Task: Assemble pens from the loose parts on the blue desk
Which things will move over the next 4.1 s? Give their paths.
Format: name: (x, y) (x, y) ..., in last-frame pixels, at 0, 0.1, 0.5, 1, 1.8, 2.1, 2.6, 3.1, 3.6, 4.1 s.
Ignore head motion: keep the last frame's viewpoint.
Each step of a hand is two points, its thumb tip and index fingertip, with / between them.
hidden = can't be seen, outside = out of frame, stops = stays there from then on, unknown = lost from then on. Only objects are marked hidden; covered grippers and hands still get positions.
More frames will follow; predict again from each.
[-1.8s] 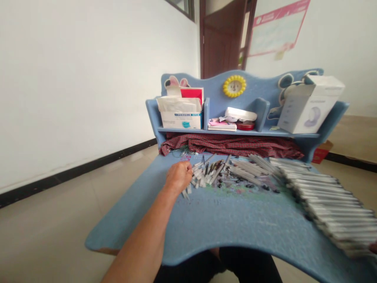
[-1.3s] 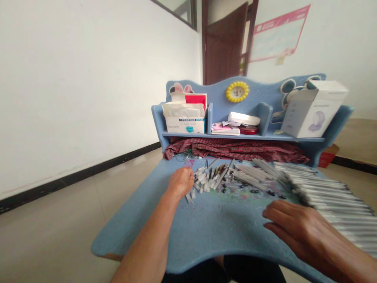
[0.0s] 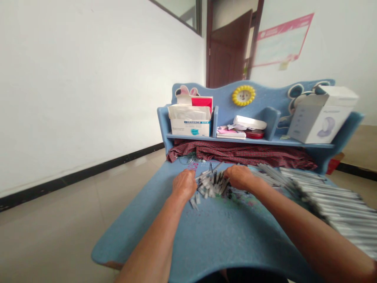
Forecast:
translucent grey pen barrel: hidden hidden (199, 178) (198, 177) (198, 176) (198, 176) (204, 169) (203, 159) (197, 160) (195, 163)
thin ink refill: hidden hidden hidden hidden hidden hidden (194, 189) (198, 186) (207, 176) (210, 170)
left hand: (193, 180)/(194, 181) (193, 181)/(194, 182) (192, 182)/(194, 183) (190, 185)/(193, 186) (189, 184)/(191, 187) (189, 184)/(192, 187) (198, 179)/(199, 181) (205, 173)/(203, 173) stops
right hand: (233, 177)/(227, 178) (232, 178)/(228, 179) (233, 178)/(227, 180) (233, 179)/(229, 181) (234, 179)/(228, 182) (236, 177)/(230, 179) (249, 173)/(243, 174) (257, 182)/(253, 183) (256, 186)/(251, 183) (252, 183)/(250, 184)

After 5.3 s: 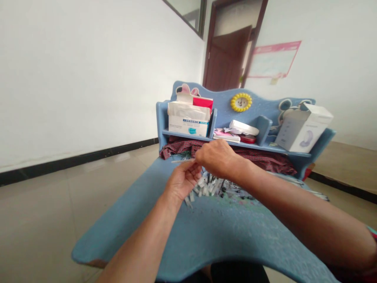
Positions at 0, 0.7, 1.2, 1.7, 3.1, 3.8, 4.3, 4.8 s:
translucent grey pen barrel: (185, 161) (174, 155) (180, 157) (183, 158) (194, 163) (201, 167) stops
small black pen tip: hidden hidden hidden hidden (230, 185) (220, 176) stops
left hand: (195, 163)/(194, 162) (182, 154)/(185, 151) (189, 159)/(191, 156) (192, 161)/(193, 158) (203, 166)/(207, 166) (210, 170)/(211, 171) stops

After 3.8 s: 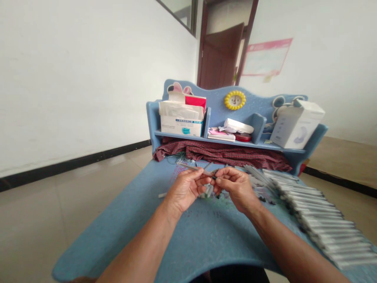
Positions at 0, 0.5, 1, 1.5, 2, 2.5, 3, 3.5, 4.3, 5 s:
left hand: (204, 172)/(205, 173) (205, 173)/(205, 172) (204, 173)/(206, 174) (205, 174)/(204, 172) (205, 174)/(204, 173) (207, 174)/(205, 174) (208, 176)/(207, 175) (209, 176)/(207, 176) (210, 178)/(209, 177) (211, 178)/(209, 178)
right hand: (216, 181)/(217, 178) (216, 180)/(218, 177) (217, 179)/(218, 177) (217, 180)/(218, 177) (215, 182)/(214, 179) (217, 182)/(213, 180) (216, 182)/(214, 186) (215, 185)/(217, 184) (217, 180)/(218, 189) (216, 181)/(217, 189)

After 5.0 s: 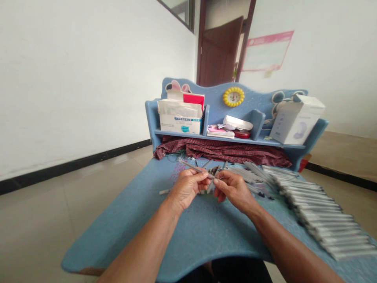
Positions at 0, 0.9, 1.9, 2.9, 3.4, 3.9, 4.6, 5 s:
translucent grey pen barrel: (198, 171) (199, 165) (197, 168) (202, 185) (201, 184) (200, 183) (193, 166) (184, 161)
small black pen tip: (214, 178) (214, 179) hidden (193, 199) (192, 199) (191, 199) hidden hidden
left hand: (210, 175)/(207, 175) (205, 165)/(202, 167) (202, 163)/(203, 169) (213, 179)/(210, 188) (212, 179)/(209, 188) (212, 181)/(209, 188) (200, 168)/(198, 174) (190, 162)/(189, 167)
right hand: (214, 178)/(215, 185) (216, 176)/(214, 189) (243, 168)/(246, 175) (240, 188)/(239, 190) (231, 185)/(229, 188) (230, 183)/(227, 186) (221, 182)/(218, 184) (206, 192)/(202, 189)

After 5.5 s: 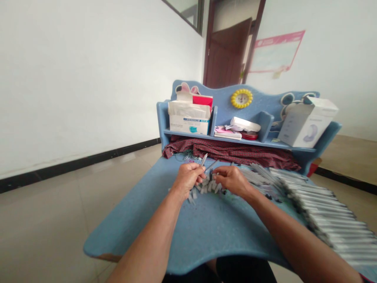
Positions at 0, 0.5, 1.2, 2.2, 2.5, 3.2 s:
translucent grey pen barrel: (200, 167) (214, 175) (218, 179) (218, 178) (220, 178) (253, 196)
clear pen cap: (214, 175) (227, 167) (226, 174) (225, 176) (229, 174) (264, 197)
left hand: (206, 169)/(205, 175) (217, 180)/(213, 189) (219, 182)/(213, 192) (219, 184)/(211, 192) (216, 182)/(213, 186) (250, 205)/(245, 210)
right hand: (215, 177)/(213, 178) (233, 165)/(230, 164) (229, 173)/(227, 174) (226, 177)/(225, 177) (230, 172)/(229, 173) (269, 205)/(261, 200)

